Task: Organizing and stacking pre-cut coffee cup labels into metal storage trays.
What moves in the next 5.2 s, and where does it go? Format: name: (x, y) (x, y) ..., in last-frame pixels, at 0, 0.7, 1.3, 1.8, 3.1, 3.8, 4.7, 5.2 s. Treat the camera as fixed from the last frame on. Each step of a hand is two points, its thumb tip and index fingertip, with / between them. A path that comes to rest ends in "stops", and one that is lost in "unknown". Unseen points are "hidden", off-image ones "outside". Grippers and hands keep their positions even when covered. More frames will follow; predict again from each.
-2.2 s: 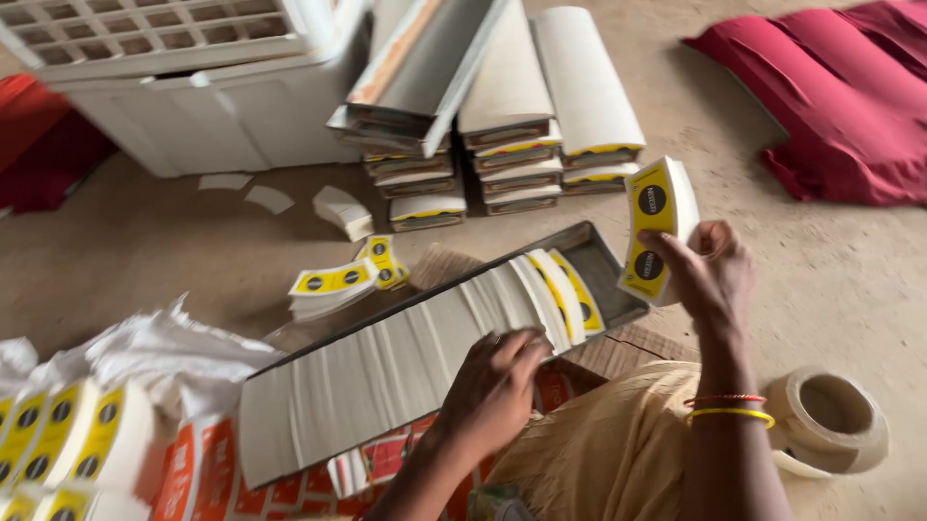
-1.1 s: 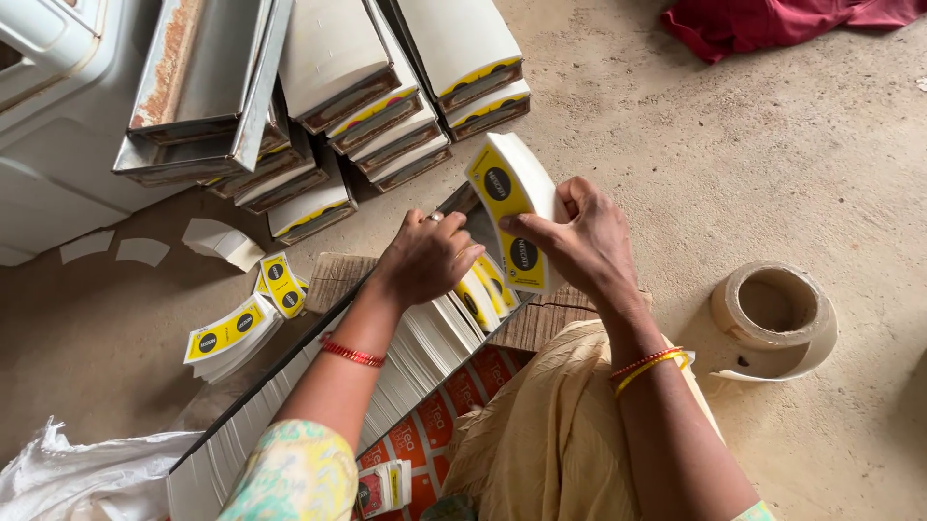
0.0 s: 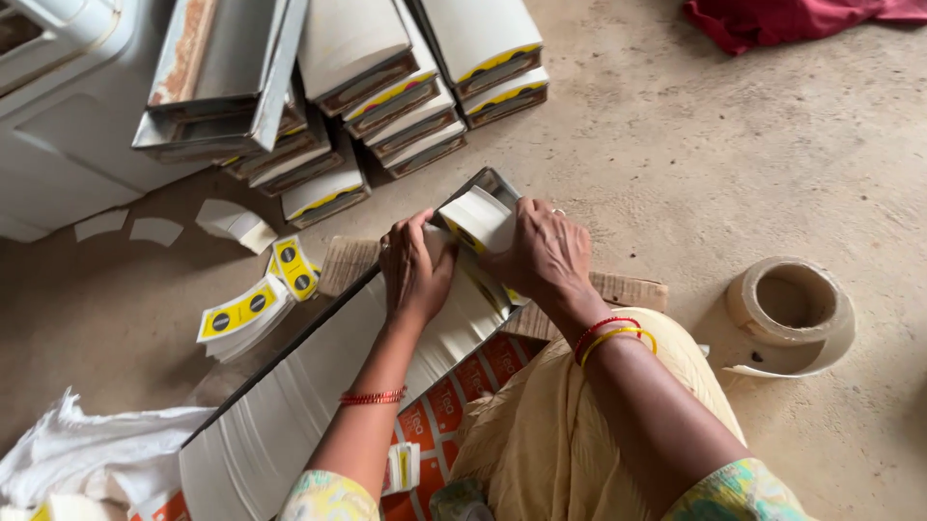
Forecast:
stack of yellow coffee cup labels: (243, 317) (243, 317) (243, 317) (243, 317) (243, 317) (243, 317) (262, 294) (248, 306)
left hand: (454, 243)/(428, 214) (419, 229)/(409, 208) (445, 215)/(436, 201) (500, 225)/(440, 180) (365, 342)/(300, 315) (258, 404)/(205, 397) (287, 309)/(261, 258) (261, 311)/(262, 285)
right hand: (477, 258)/(525, 222) (476, 283)/(510, 228) (475, 291)/(505, 224) (509, 313)/(519, 244) (514, 307)/(530, 226) (511, 299)/(524, 211) (491, 274)/(530, 191) (481, 257)/(512, 194)

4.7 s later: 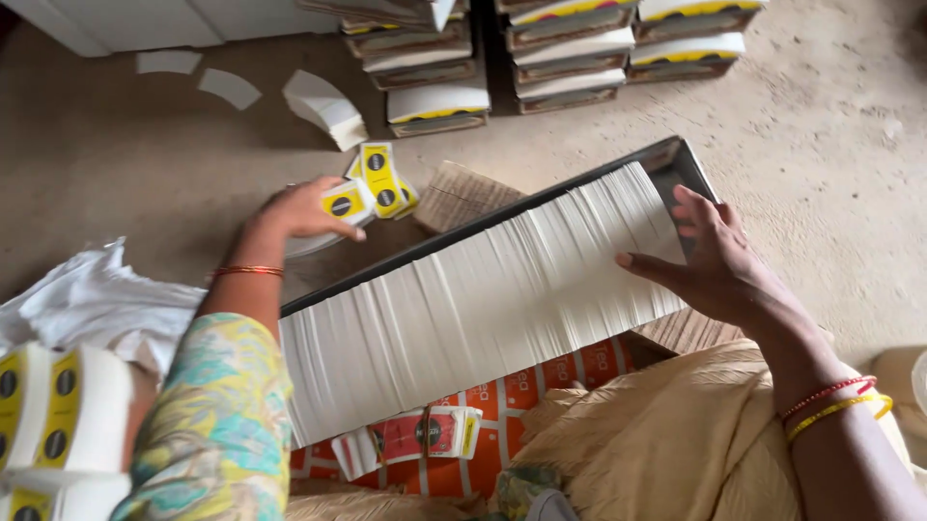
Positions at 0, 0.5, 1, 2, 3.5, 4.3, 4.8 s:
stack of yellow coffee cup labels: (333, 213) (313, 219) (320, 229) (267, 194) outside outside outside
left hand: (353, 235)/(335, 173) (326, 230)/(325, 201) (332, 246)/(326, 221) (320, 215)/(250, 163) (788, 492)/(816, 381) outside/(919, 457) outside/(842, 430)
right hand: (624, 268)/(686, 187) (616, 246)/(661, 186) (621, 239)/(662, 183) (635, 216)/(674, 169) outside outside unknown

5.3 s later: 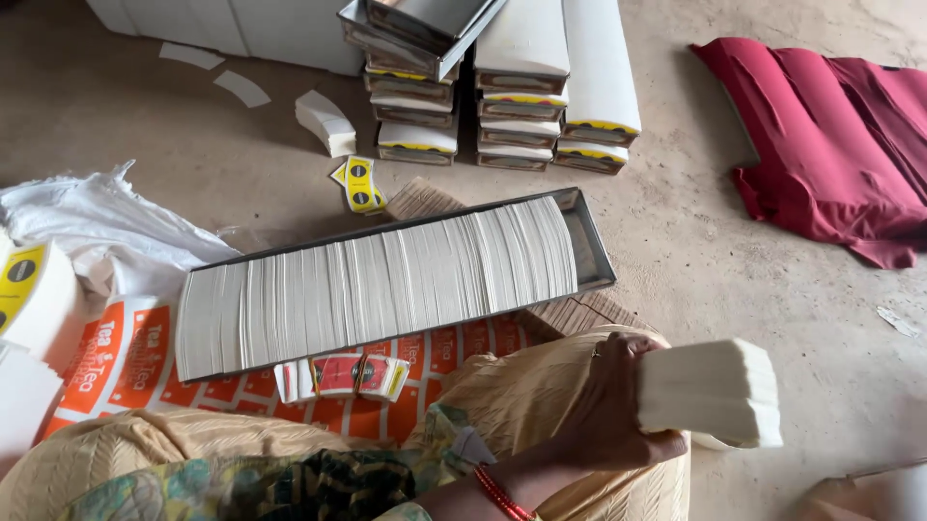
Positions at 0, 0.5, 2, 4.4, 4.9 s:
stack of yellow coffee cup labels: (708, 392) (706, 399) (663, 438) (687, 427) (698, 416)
left hand: (671, 435)/(654, 365) (673, 442)/(657, 366) (624, 472)/(649, 379) (683, 451)/(661, 382) (663, 440)/(653, 376)

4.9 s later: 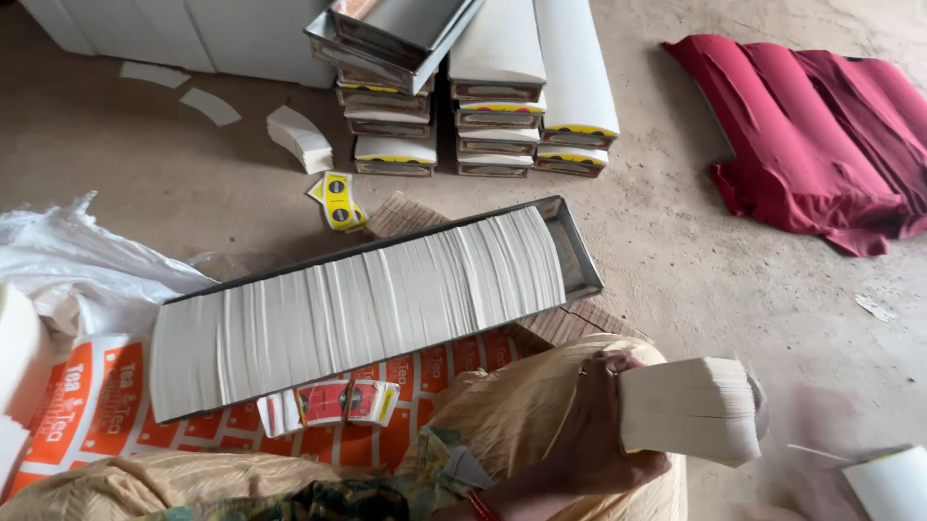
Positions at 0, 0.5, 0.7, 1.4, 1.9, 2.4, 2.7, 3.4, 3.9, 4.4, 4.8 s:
stack of yellow coffee cup labels: (688, 410) (692, 412) (691, 405) (749, 432) (663, 414) (645, 406) (641, 403) (568, 228) (561, 233) (557, 234) (662, 246)
left hand: (654, 436)/(641, 372) (662, 434)/(646, 372) (661, 429)/(646, 368) (686, 441)/(686, 363) (629, 426)/(599, 356) (607, 444)/(614, 354) (605, 448)/(615, 352) (171, 355)/(137, 337) (206, 337)/(134, 336) (233, 346)/(172, 310) (340, 360)/(326, 329)

